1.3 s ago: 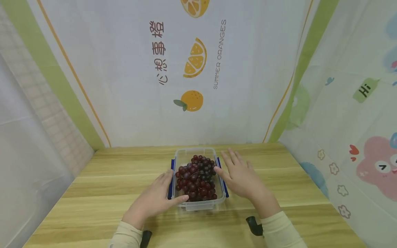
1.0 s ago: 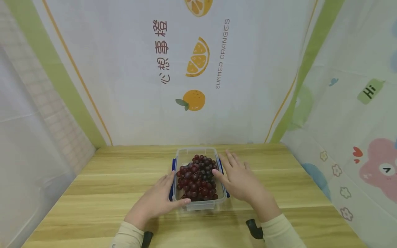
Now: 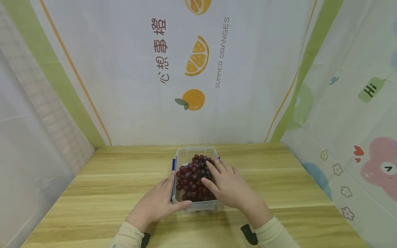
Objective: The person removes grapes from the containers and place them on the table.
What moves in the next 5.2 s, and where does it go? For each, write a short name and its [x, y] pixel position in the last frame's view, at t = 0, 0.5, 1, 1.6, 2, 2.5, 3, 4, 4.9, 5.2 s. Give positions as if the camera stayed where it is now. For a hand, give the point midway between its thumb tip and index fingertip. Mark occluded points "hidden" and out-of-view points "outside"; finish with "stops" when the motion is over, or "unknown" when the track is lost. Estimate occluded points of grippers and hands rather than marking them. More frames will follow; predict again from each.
right hand: [201, 171] [200, 171] [194, 171] [188, 175] [184, 178] [186, 182] [187, 178] [190, 181] [188, 178] [187, 175]

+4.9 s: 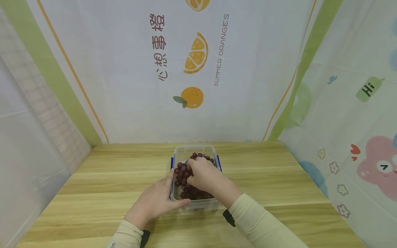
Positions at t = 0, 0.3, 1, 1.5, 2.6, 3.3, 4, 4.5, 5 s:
red grape bunch: [185, 176] [185, 174] [187, 171] [190, 167] [195, 161] [201, 155] [213, 148] [222, 147] [229, 146]
right hand: [186, 176] [185, 173] [186, 167] [188, 162] [192, 154] [198, 148] [211, 143] [222, 141] [228, 140]

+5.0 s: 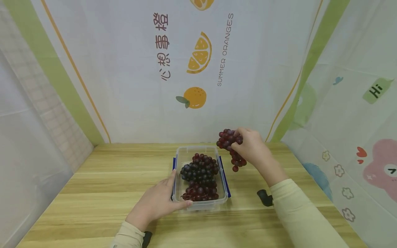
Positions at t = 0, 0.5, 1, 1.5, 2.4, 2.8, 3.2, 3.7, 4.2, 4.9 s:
red grape bunch: [232, 147] [237, 152] [238, 154] [239, 159] [241, 166] [242, 167] stops
right hand: [231, 141] [237, 146] [239, 149] [239, 154] [241, 162] [241, 163] [241, 162] [242, 161] [241, 162] [232, 152]

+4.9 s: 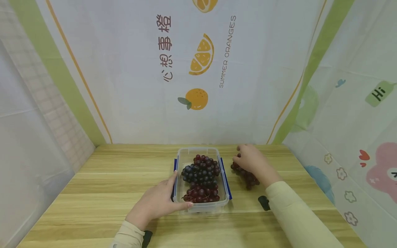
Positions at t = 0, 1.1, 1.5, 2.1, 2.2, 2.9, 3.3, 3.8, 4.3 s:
right hand: [233, 154] [205, 160] [200, 170] [198, 180] [199, 181] [203, 185] [202, 184] [195, 175] [194, 173]

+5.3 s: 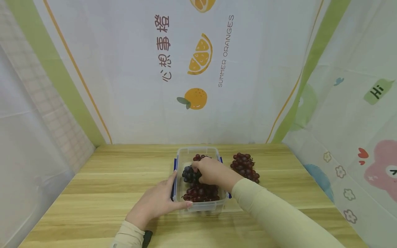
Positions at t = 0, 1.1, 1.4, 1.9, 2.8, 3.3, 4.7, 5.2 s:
black grape bunch: [194, 175] [196, 168] [196, 167] [196, 166] [202, 160] [207, 156] [214, 149] [224, 148]
right hand: [194, 178] [195, 170] [195, 168] [195, 167] [201, 159] [206, 156] [215, 149] [223, 146]

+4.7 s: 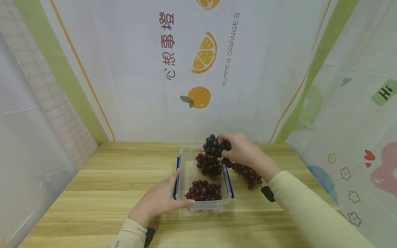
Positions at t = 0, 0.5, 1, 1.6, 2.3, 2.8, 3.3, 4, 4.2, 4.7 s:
black grape bunch: [218, 149] [228, 148] [239, 146] [253, 146] [264, 149] [271, 152] [279, 156] [287, 162] [283, 163] [283, 166]
right hand: [218, 149] [226, 146] [238, 144] [252, 144] [263, 147] [270, 150] [278, 154] [286, 159] [282, 161] [283, 166]

